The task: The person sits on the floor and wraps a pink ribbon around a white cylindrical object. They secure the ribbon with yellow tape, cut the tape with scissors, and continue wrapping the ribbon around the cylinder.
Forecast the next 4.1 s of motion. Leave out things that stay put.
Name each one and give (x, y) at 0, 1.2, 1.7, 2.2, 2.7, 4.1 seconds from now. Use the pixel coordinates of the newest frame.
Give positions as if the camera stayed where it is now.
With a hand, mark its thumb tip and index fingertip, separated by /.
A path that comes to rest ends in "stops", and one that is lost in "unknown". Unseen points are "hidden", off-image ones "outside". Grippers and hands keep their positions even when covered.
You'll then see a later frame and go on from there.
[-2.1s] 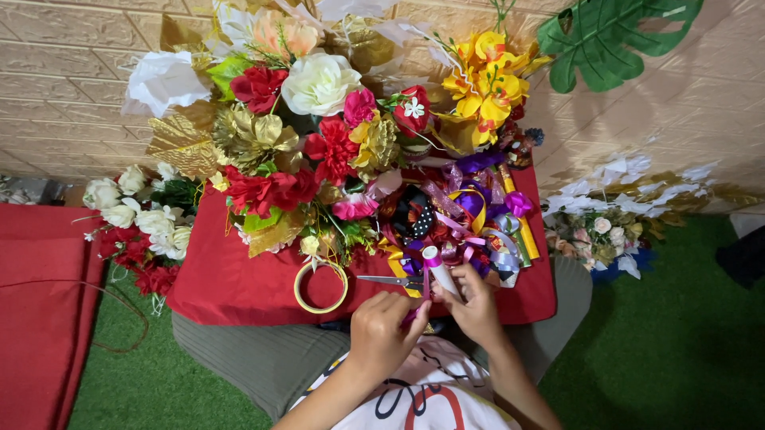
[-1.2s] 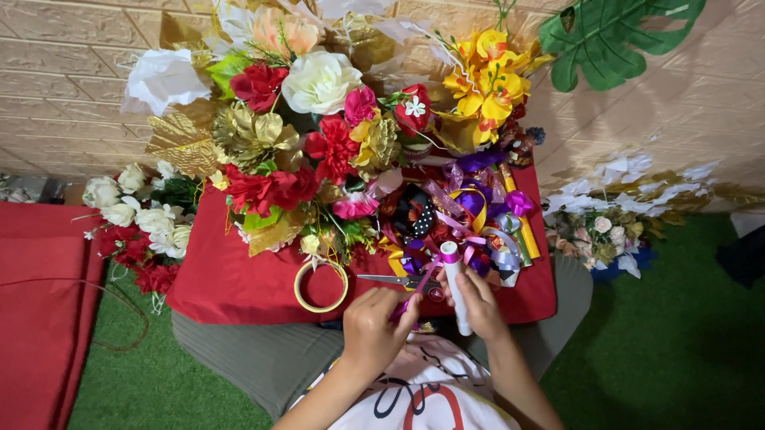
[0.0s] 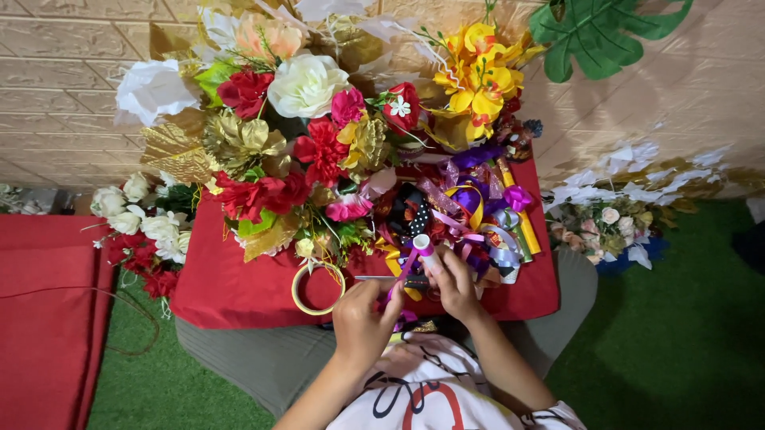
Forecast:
white cylindrical tube: (435, 269) (434, 265) (434, 264) (434, 264) (435, 262) (423, 286)
pink ribbon: (404, 272) (387, 267) (376, 263) (401, 277) (428, 265) (474, 305)
left hand: (400, 284)/(397, 290) (374, 279)/(370, 293) (365, 272)/(360, 284) (397, 292)/(390, 306) (440, 281)/(435, 279) (435, 292)/(416, 273)
right hand: (436, 262)/(422, 262) (418, 267)/(423, 248) (416, 268)/(431, 239) (417, 264)/(430, 242) (411, 262)/(420, 246) (439, 271)/(438, 255)

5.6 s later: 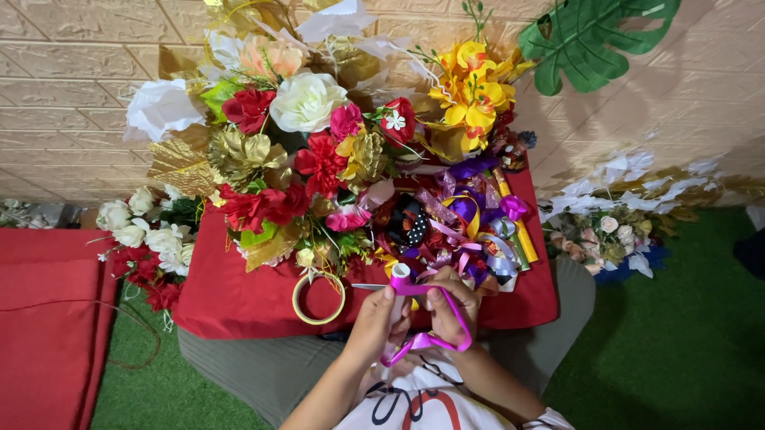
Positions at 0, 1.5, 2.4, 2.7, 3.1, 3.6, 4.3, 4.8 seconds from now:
white cylindrical tube: (396, 309) (393, 330) (395, 303) (394, 303) (390, 319) (385, 318) (372, 323) (340, 312)
pink ribbon: (445, 313) (413, 298) (414, 283) (412, 284) (412, 283) (409, 285) (409, 291) (397, 286)
left hand: (391, 289)/(404, 316) (404, 293)/(403, 329) (405, 296)/(410, 287) (400, 295)/(412, 291) (400, 298)/(403, 301) (382, 291)/(401, 297) (372, 291)/(389, 310) (319, 275)/(346, 298)
right hand: (433, 293)/(427, 292) (414, 300)/(397, 283) (421, 284)/(425, 284) (420, 286)/(425, 288) (423, 284)/(424, 290) (427, 283)/(426, 287) (424, 284)/(423, 286) (438, 280)/(437, 285)

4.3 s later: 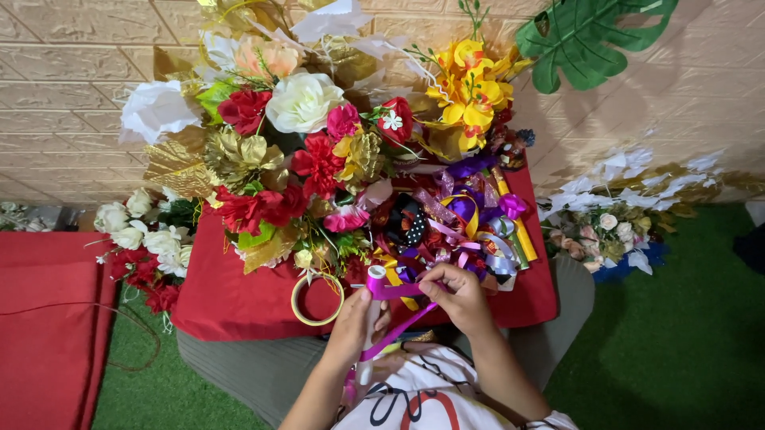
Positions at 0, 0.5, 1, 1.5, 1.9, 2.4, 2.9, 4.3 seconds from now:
white cylindrical tube: (369, 325) (337, 314) (266, 315) (220, 326) (310, 329) (393, 338) (401, 333) (416, 311)
pink ribbon: (406, 291) (395, 287) (382, 277) (341, 284) (286, 300) (347, 307) (366, 302) (393, 286)
left hand: (369, 292)/(386, 311) (316, 277)/(343, 299) (228, 289)/(259, 293) (170, 307)/(210, 303) (296, 298)/(319, 309) (402, 315)/(406, 337) (410, 315)/(410, 338) (428, 318)/(421, 302)
right hand: (421, 285)/(421, 287) (436, 280)/(435, 286) (529, 251)/(525, 253) (614, 254)/(611, 260) (592, 255)/(591, 256) (446, 321)/(429, 281) (412, 320)/(403, 300) (433, 302)/(432, 281)

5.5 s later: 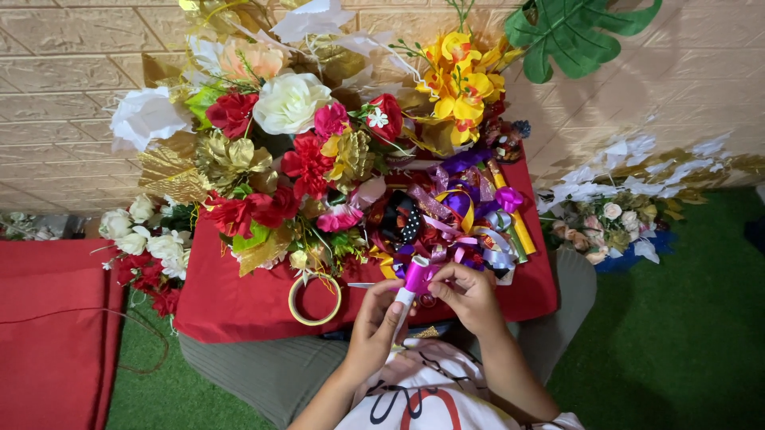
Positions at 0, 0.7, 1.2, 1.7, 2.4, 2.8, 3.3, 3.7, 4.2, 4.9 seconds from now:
white cylindrical tube: (403, 303) (403, 308) (402, 308) (401, 307) (390, 305) (385, 312) (387, 319) (386, 327) (386, 311) (394, 315)
pink ribbon: (418, 278) (417, 287) (418, 285) (415, 282) (407, 285) (407, 282) (408, 284) stops
left hand: (399, 305)/(402, 283) (417, 316)/(409, 304) (415, 315)/(406, 278) (412, 311)/(402, 288) (396, 302)/(390, 283) (393, 300)/(379, 279) (387, 305)/(391, 288) (399, 309)/(390, 284) (393, 297)/(405, 288) (397, 301)/(401, 301)
right hand: (429, 288)/(429, 286) (426, 292)/(423, 279) (426, 292)/(423, 277) (426, 290)/(428, 288) (428, 287)/(429, 287) (429, 284)/(429, 286) (432, 281)/(431, 285) (428, 284)/(426, 287) (427, 285)/(426, 288) (416, 291)/(411, 286)

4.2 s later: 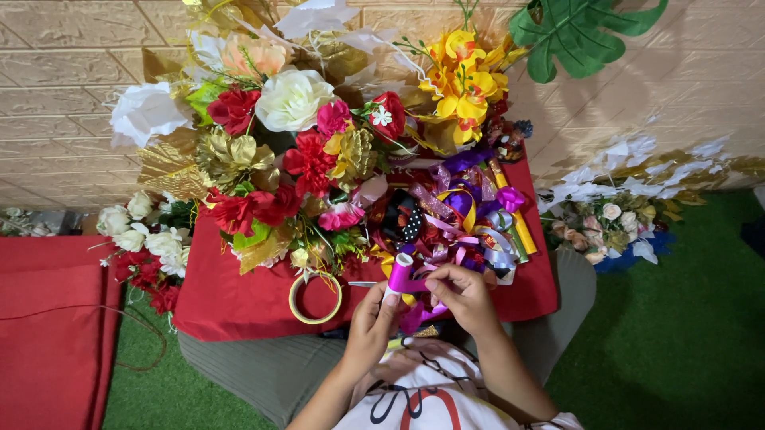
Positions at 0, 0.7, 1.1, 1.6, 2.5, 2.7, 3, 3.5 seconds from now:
white cylindrical tube: (387, 311) (394, 314) (395, 319) (397, 322) (403, 322) (404, 311) (400, 306) (393, 304)
left hand: (394, 296)/(406, 287) (398, 300)/(402, 300) (394, 297)/(408, 304) (392, 296)/(412, 316) (406, 304)/(420, 311) (422, 313)/(414, 294) (410, 306)/(414, 292) (400, 298)/(408, 290)
right hand: (428, 285)/(426, 287) (417, 290)/(412, 286) (416, 290)/(412, 287) (414, 298)/(409, 287) (420, 300)/(409, 288) (424, 294)/(413, 283) (421, 291)/(412, 282) (416, 290)/(416, 289)

